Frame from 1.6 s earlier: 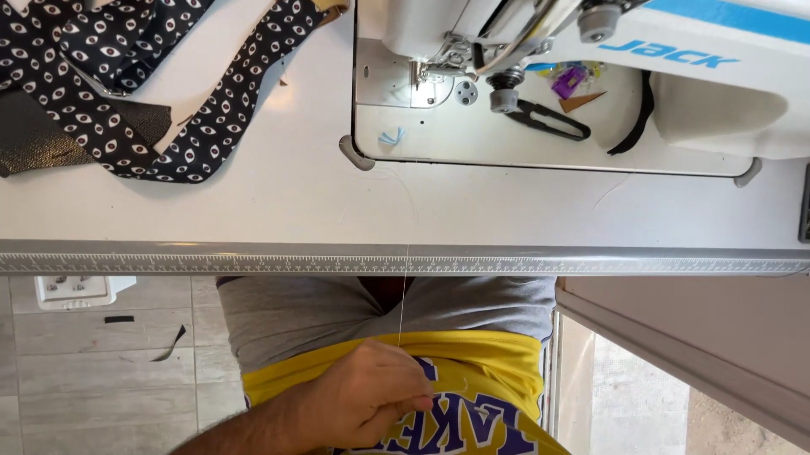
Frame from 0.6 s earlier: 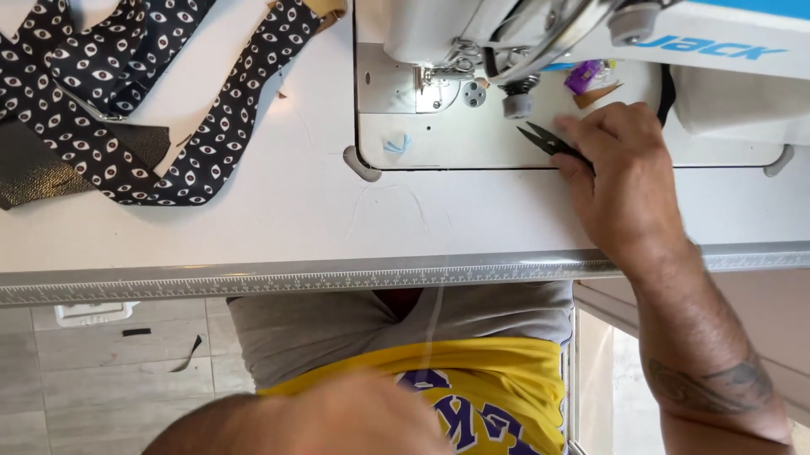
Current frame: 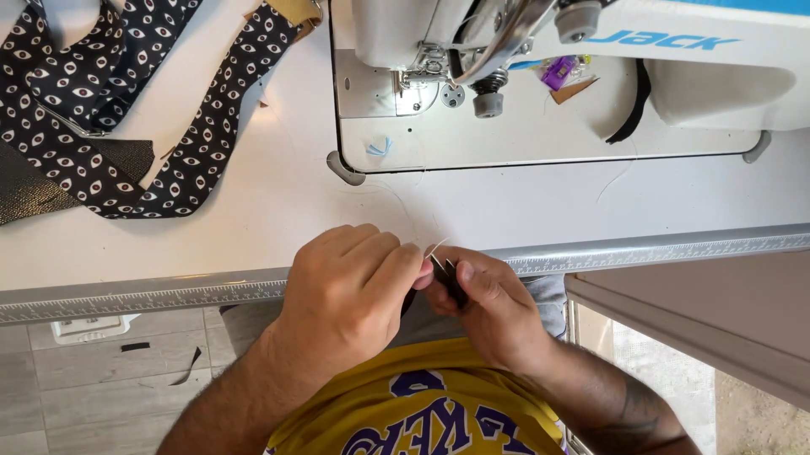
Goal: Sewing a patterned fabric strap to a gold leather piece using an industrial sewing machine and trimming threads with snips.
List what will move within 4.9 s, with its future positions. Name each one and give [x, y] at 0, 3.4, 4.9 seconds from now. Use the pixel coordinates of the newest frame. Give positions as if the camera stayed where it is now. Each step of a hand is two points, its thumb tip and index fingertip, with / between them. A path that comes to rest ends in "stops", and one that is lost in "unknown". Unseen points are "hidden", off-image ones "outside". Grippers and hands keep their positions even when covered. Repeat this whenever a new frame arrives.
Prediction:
black thread snips: [449, 281] [561, 132] [554, 136]
white sewing thread: [434, 249] [352, 312] hidden
left hand: [425, 245]/[397, 281] [265, 426]/[383, 451] unknown
right hand: [462, 264]/[426, 290] [545, 156]/[543, 153] [447, 203]/[463, 185]

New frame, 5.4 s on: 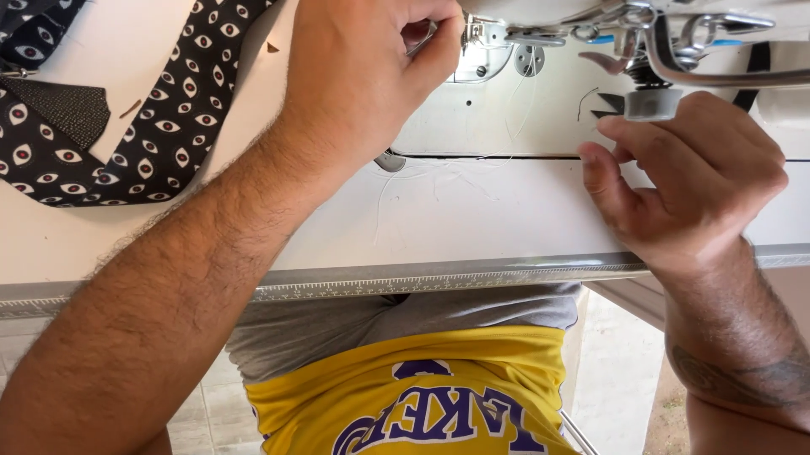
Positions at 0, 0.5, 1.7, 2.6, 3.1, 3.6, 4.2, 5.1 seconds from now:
white sewing thread: [511, 114] [513, 124] hidden hidden hidden hidden [681, 288] [710, 276]
left hand: [442, 29]/[434, 61] [453, 24]/[429, 61] [449, 27]/[441, 62] [482, 21]/[459, 42] [491, 92]/[457, 104] [501, 196]/[514, 155] [517, 162]/[520, 132] [471, 107]/[502, 99]
right hand: [586, 146]/[600, 132] [604, 125]/[648, 161] [534, 46]/[563, 44] [502, 37]/outside [575, 40]/[574, 57] [700, 211]/[702, 213] [707, 301]/[698, 307] [751, 295]/[740, 289]

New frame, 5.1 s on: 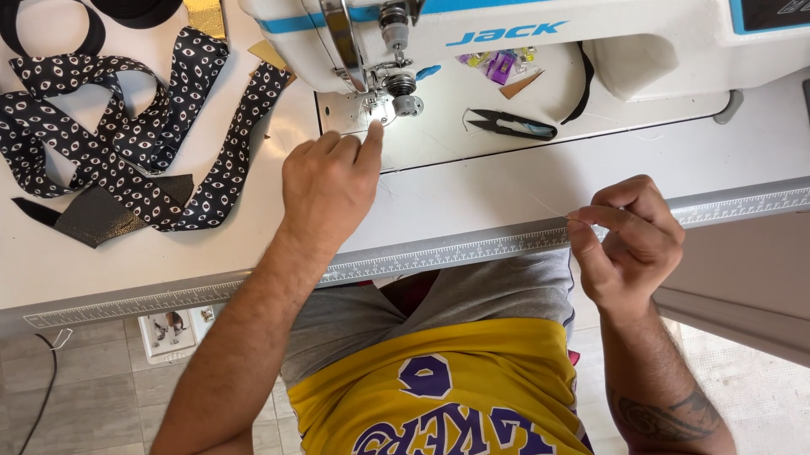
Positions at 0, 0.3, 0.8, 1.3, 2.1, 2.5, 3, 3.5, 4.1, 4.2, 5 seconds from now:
white sewing thread: [547, 209] [536, 224] [552, 226] hidden hidden hidden hidden hidden hidden hidden hidden
left hand: [361, 139]/[374, 130] [357, 124]/[374, 119] [334, 119]/[344, 120] [328, 152]/[341, 157] [341, 182]/[346, 193] [336, 183]/[342, 194] [331, 184]/[336, 198] [322, 182]/[326, 191] [322, 180]/[324, 191] [323, 180]/[326, 190] [317, 176]/[319, 185]
right hand: [576, 215]/[576, 214] [554, 225]/[552, 228] [573, 236]/[570, 236] [533, 259]/[529, 263] [422, 128]/[427, 119] [396, 115]/[360, 114] [403, 115]/[408, 135] [406, 105]/[394, 119] [403, 122]/[369, 118] [388, 130]/[387, 137] [392, 110]/[436, 101]

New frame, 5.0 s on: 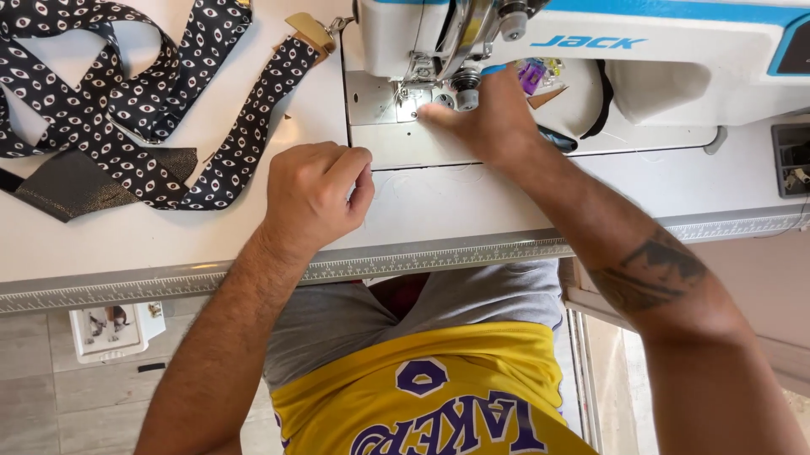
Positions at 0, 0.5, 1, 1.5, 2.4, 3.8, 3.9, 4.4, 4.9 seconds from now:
left hand: [353, 164]/[355, 174] [352, 150]/[354, 141] [362, 149]/[365, 139] [386, 142]/[378, 149] [368, 141]/[358, 124] [392, 144]/[370, 149] [453, 172]/[449, 167] [557, 131]/[543, 148] [564, 125]/[552, 134]
right hand: [424, 107]/[474, 103] [533, 150]/[534, 152] [490, 331]/[493, 332] [418, 110]/[448, 91] [477, 66]/[481, 57] [596, 146]/[596, 141] [599, 140]/[599, 136] [607, 152]/[605, 135] [610, 152]/[615, 132]

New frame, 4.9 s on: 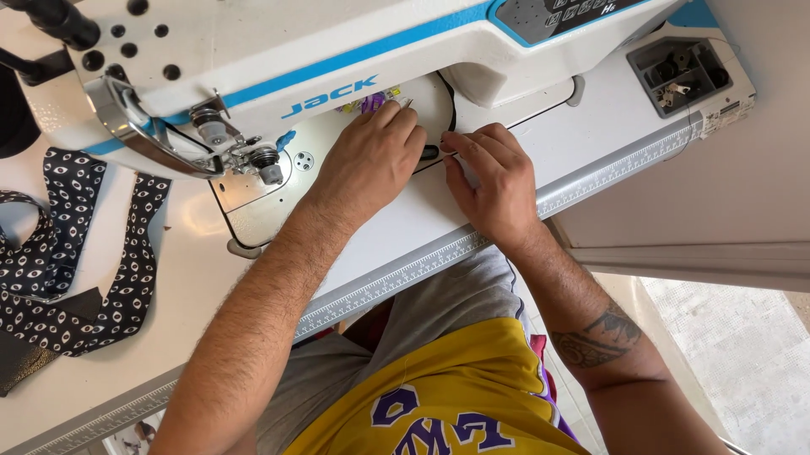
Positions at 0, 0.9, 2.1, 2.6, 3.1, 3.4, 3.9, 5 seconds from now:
black eye-patterned fabric strap: [48, 322] [48, 322] [48, 322] [48, 322] [48, 322] [48, 322] [10, 316] [89, 309]
gold leather piece with metal clasp: [153, 152] [153, 152] [153, 152] [153, 152] [153, 152] [153, 152] [150, 154] [181, 223]
small light blue strip: hidden [424, 167] [320, 273] [313, 286] [308, 294] [306, 298] [310, 279] [305, 280]
left hand: [411, 139]/[404, 151] [419, 180]/[411, 187] [300, 285]/[296, 271] [283, 291]/[283, 284] [278, 301]/[279, 297] [277, 304]/[278, 301] [168, 199]/[128, 173] [198, 255]/[180, 250]
right hand: [450, 153]/[441, 136] [446, 171]/[440, 162] [316, 291]/[320, 278] [308, 294]/[312, 280] [300, 303]/[305, 287] [300, 306]/[301, 288] [304, 281]/[303, 277] [300, 280]/[295, 276]

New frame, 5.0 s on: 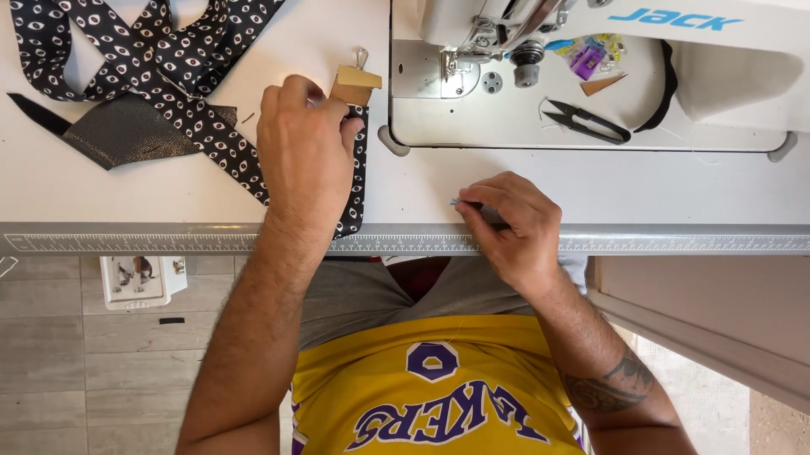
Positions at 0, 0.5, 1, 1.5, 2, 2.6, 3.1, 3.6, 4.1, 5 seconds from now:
black eye-patterned fabric strap: [209, 129] [209, 137] [240, 150] [246, 153] [235, 145] [233, 132] [231, 134] [231, 135] [233, 133] [242, 145]
gold leather piece with metal clasp: [356, 86] [402, 131] [482, 187] [476, 170] [477, 167] [480, 163] stops
small light blue strip: [454, 202] [474, 209] [544, 203] hidden hidden hidden hidden hidden hidden hidden
left hand: [351, 127]/[341, 113] [367, 148]/[360, 120] [450, 182]/[460, 170] [431, 177]/[424, 174] [412, 187]/[435, 168] [434, 147]/[444, 154] [429, 167]/[428, 161] [417, 157]/[411, 167] [432, 173]/[433, 168] [444, 186]/[432, 182]
right hand: [460, 200]/[460, 194] [480, 202]/[476, 207] [547, 195]/[547, 204] [510, 205]/[509, 217] [513, 204]/[510, 216] [516, 202]/[509, 217] [516, 201]/[509, 215] [517, 202]/[507, 215] [514, 200]/[507, 215] [513, 191]/[514, 197]

